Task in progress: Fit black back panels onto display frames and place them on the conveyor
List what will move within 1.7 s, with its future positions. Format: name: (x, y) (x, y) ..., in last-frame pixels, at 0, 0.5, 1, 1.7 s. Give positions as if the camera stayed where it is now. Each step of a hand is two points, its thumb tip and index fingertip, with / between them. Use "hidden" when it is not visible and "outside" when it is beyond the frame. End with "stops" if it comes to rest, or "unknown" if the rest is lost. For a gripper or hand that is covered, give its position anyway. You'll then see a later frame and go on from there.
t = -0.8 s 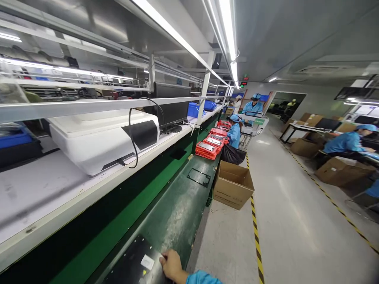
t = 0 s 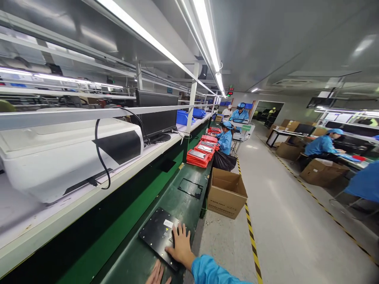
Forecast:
right hand: (166, 255)/(172, 229) (171, 261)/(165, 242) outside outside

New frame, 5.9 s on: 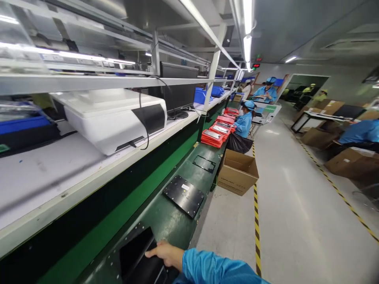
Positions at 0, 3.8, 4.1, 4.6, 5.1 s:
black display frame with glossy screen: (135, 256) hidden hidden hidden (141, 264)
right hand: (141, 257)/(150, 247) (138, 246)/(137, 235) (138, 247)/(139, 238) (135, 237)/(137, 239) (152, 241)/(151, 239)

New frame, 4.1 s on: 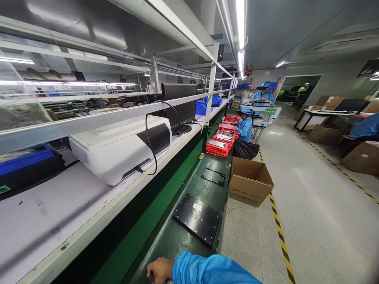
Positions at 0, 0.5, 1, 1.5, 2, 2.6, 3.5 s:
plain black back panel: hidden hidden outside outside outside outside (182, 277)
right hand: outside/(151, 280) (146, 279)/(148, 281) outside/(165, 280) outside outside outside (187, 244)/(192, 243)

